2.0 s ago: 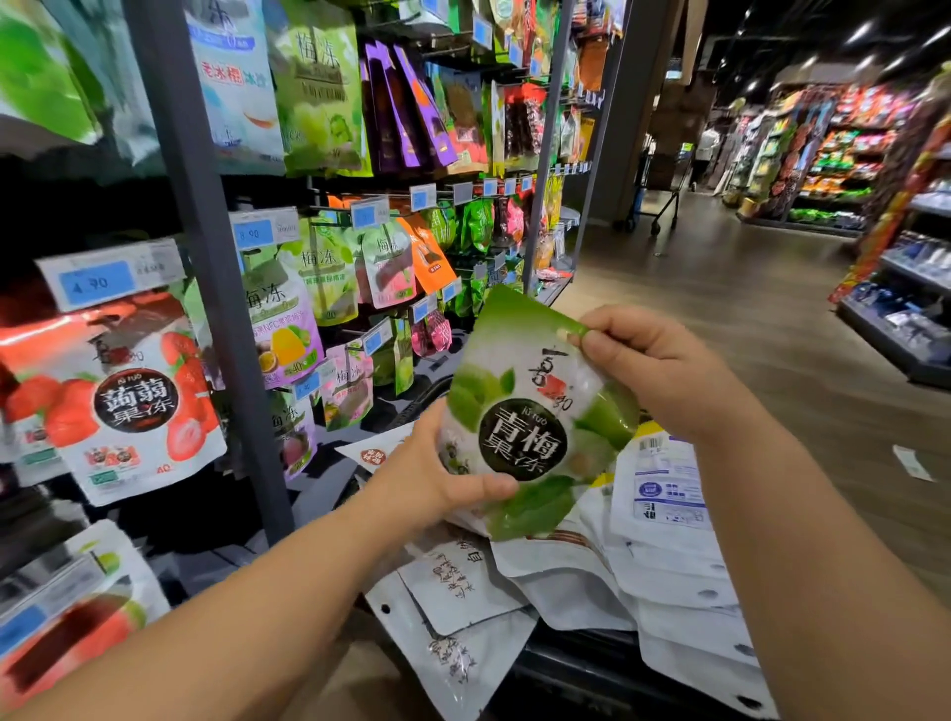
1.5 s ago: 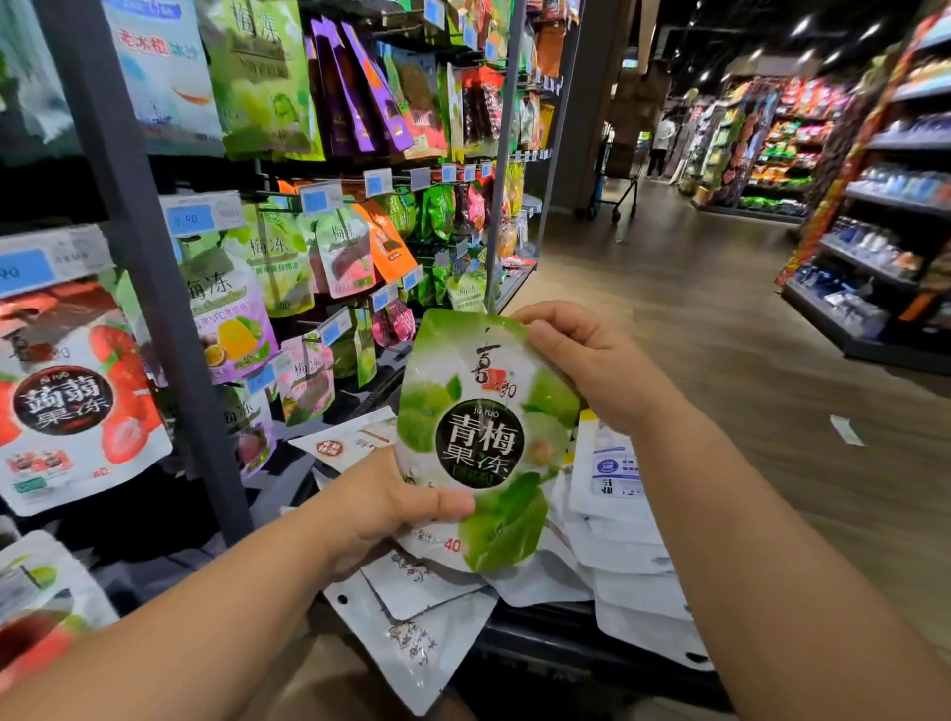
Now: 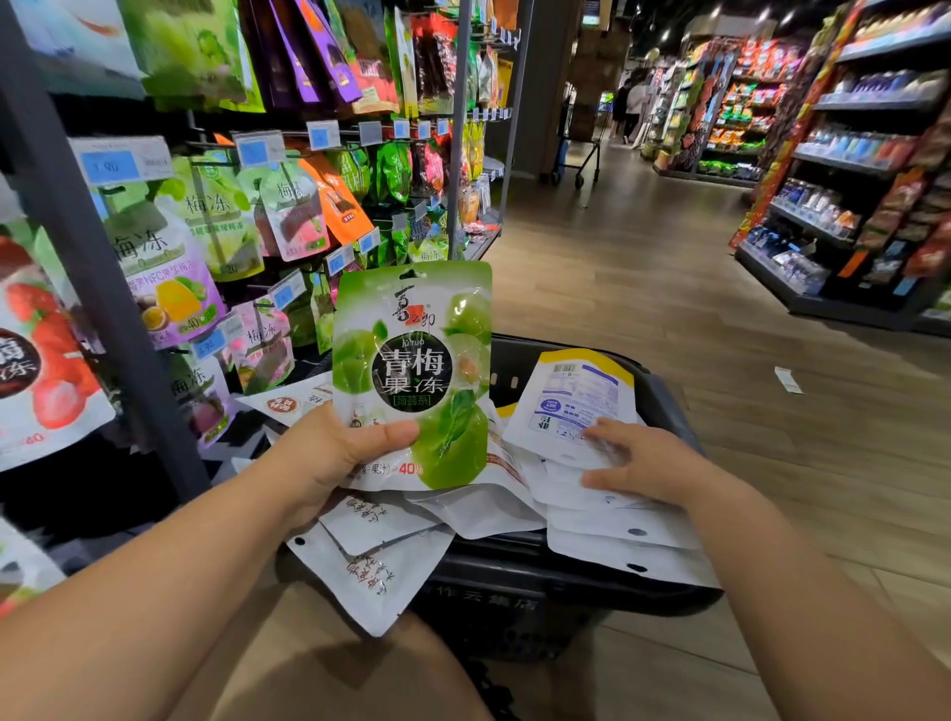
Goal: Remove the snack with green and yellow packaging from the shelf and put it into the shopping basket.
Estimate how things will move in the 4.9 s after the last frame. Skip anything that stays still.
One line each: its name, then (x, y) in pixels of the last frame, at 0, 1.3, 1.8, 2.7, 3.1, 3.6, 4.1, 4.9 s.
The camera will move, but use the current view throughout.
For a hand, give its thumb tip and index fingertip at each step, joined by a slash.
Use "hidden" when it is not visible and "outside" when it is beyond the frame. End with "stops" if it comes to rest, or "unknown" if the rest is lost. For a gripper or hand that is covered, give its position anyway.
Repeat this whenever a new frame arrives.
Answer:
green plum jelly pouch: (412, 375) (236, 336) (191, 333) (28, 294) outside hidden hidden outside
white and yellow milk stick pouch: (572, 407) (532, 322) (441, 328) (366, 291) (174, 317) (4, 370) outside outside
left hand: (424, 445)/(427, 406) (299, 417)/(282, 371) (262, 413)/(243, 365) (163, 362)/(126, 325) outside/(9, 347) outside outside outside
right hand: (580, 479)/(582, 425) (573, 220)/(570, 227) (482, 232)/(483, 226) (355, 374)/(361, 331) (164, 362)/(179, 331) (12, 395)/(58, 308) outside outside

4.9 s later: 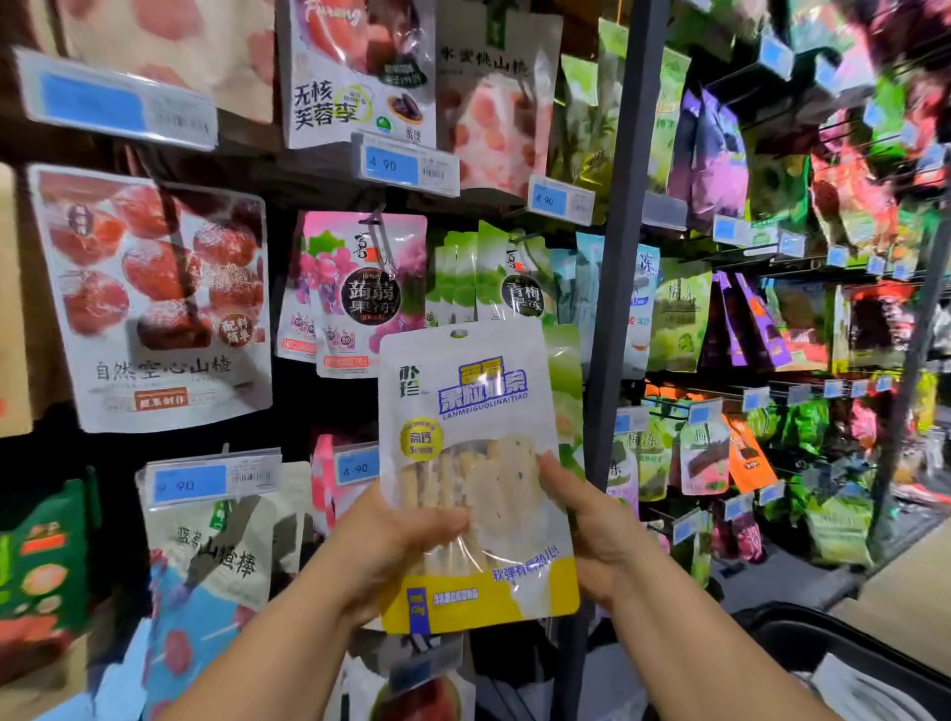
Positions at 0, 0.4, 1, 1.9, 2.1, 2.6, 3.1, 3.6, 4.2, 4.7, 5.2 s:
green plum jelly pouch: (563, 401) (560, 348) (541, 292) stops
white and yellow milk stick pouch: (475, 473) (441, 401) (406, 372) (376, 367) (355, 368) (134, 378) outside outside outside outside outside
left hand: (476, 535)/(470, 494) (447, 458)/(440, 417) (424, 441)/(403, 392) (390, 420)/(371, 387) (382, 433)/(362, 389) (213, 443)/(198, 400) outside outside outside outside outside
right hand: (533, 473)/(491, 470) (561, 380)/(546, 383) (553, 309)/(549, 313) (553, 335)/(582, 367) (543, 334)/(580, 355) (237, 404)/(256, 391) outside/(17, 385) outside outside outside outside

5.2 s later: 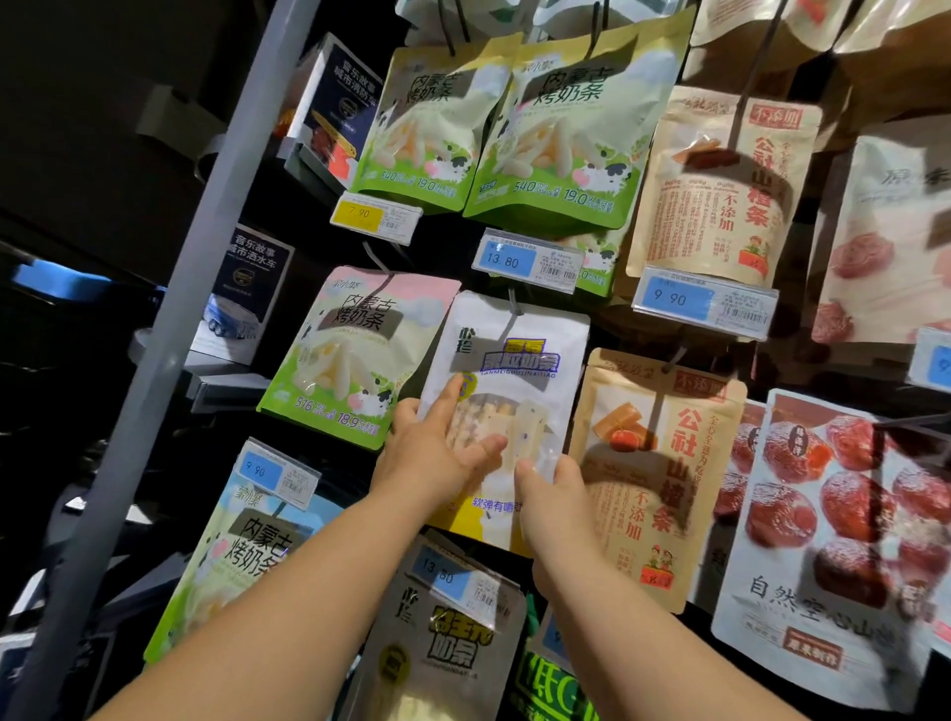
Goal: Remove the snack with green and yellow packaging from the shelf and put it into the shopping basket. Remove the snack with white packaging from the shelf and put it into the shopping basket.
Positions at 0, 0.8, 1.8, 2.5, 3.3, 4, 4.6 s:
white and yellow milk stick pouch: (501, 419) (502, 419) (543, 427) hidden hidden hidden hidden
left hand: (500, 433)/(456, 371) (499, 442)/(463, 396) outside unknown
right hand: (524, 455)/(524, 469) (532, 467)/(526, 486) outside unknown

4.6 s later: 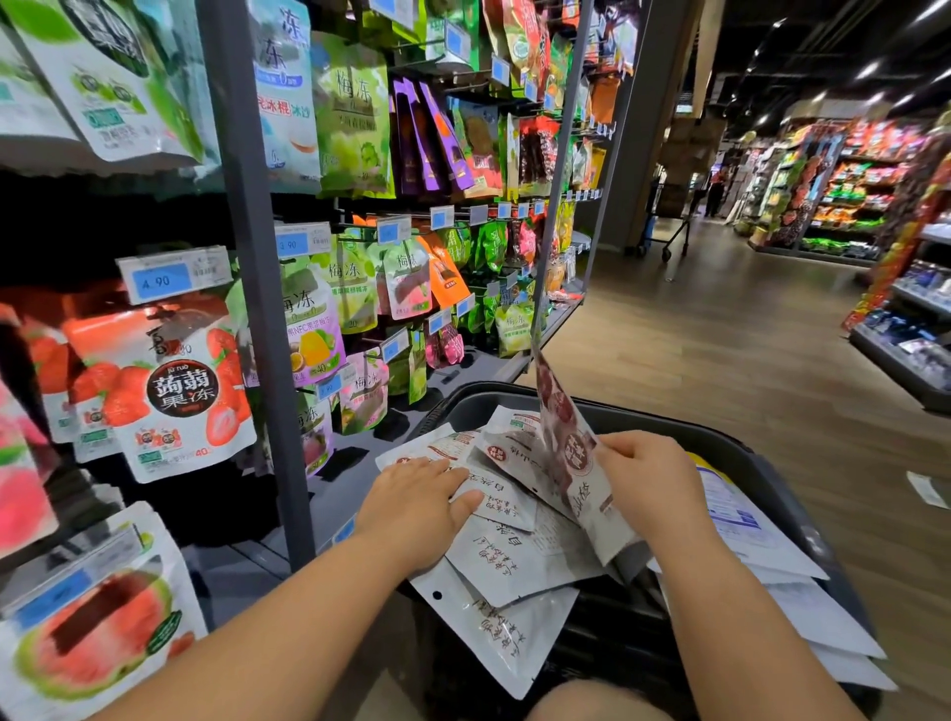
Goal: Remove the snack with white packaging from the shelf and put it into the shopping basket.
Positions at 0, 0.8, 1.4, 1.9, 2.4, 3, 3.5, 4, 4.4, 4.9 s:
white hawthorn snack pouch: (580, 458) (526, 374) (428, 391) (379, 390) (362, 389) (331, 370) (277, 339) (316, 350) (334, 362) (336, 377)
white hawthorn snack pouch: (520, 446) (520, 446) (520, 446) (548, 454) (552, 438) (556, 368) (510, 365) (482, 412) (518, 427) (527, 445)
left hand: (478, 488)/(468, 463) (474, 392)/(476, 424) (425, 447)/(416, 416) (383, 447)/(373, 414) (373, 447)/(353, 413) (345, 434)/(315, 396) (301, 412)/(250, 377) (318, 429)/(276, 396) (342, 442)/(297, 410) (353, 455)/(314, 421)
right hand: (601, 444)/(579, 461) (593, 410)/(581, 403) (561, 417)/(546, 416) (522, 494)/(529, 469) (568, 444)/(557, 464) (604, 291)/(604, 321) (548, 247)/(538, 268) (527, 262)/(511, 264) (562, 335)/(579, 237) (517, 489)/(503, 447)

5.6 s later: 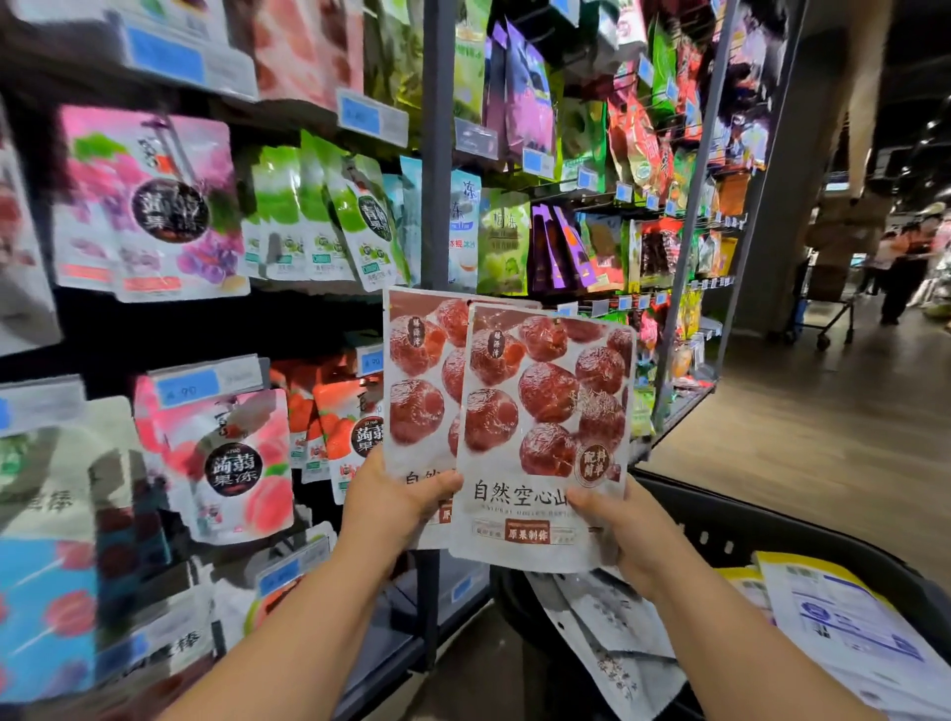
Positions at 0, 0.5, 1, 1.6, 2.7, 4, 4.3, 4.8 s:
white hawthorn snack pouch: (428, 416) (247, 377) outside outside outside outside outside outside
white hawthorn snack pouch: (542, 437) (374, 368) (93, 318) outside outside outside outside hidden
left hand: (460, 481)/(434, 451) (322, 433)/(293, 406) (118, 426)/(71, 405) outside outside outside outside outside
right hand: (561, 497)/(557, 473) (415, 473)/(440, 406) (239, 439)/(261, 380) (45, 389)/(73, 331) outside outside outside outside

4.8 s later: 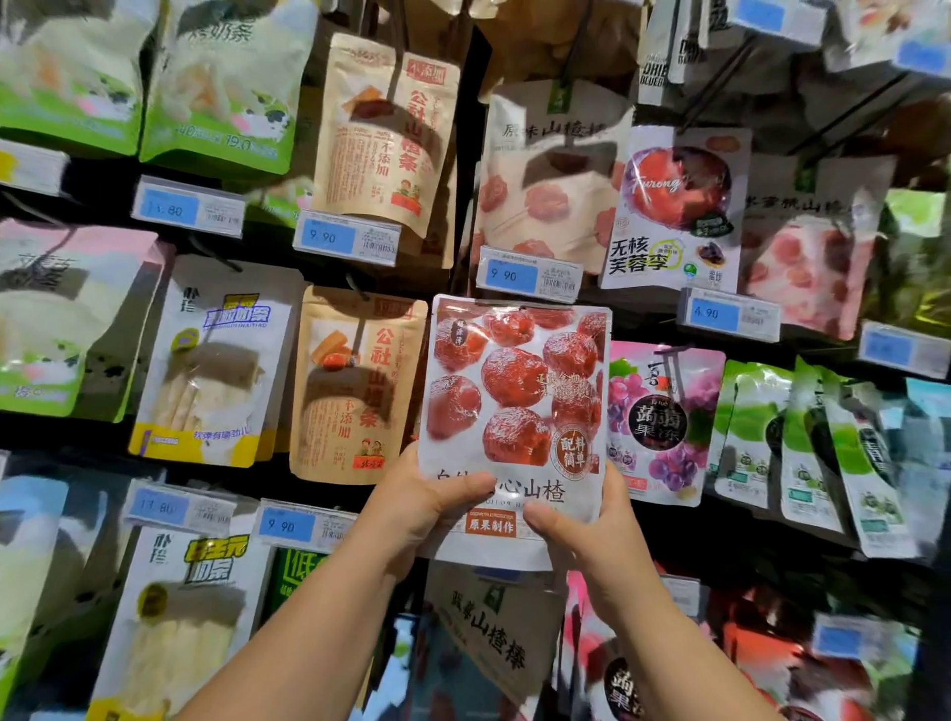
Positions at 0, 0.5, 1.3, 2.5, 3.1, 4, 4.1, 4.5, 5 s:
white hawthorn snack pouch: (513, 428) (514, 412) (503, 411) (490, 404) hidden hidden hidden hidden hidden
left hand: (496, 488)/(486, 449) (496, 465)/(490, 430) (490, 432)/(446, 375) (795, 671)/(796, 650) outside outside outside outside outside
right hand: (519, 512)/(563, 441) (518, 482)/(564, 425) (536, 443)/(573, 426) (866, 667)/(872, 652) outside outside outside unknown

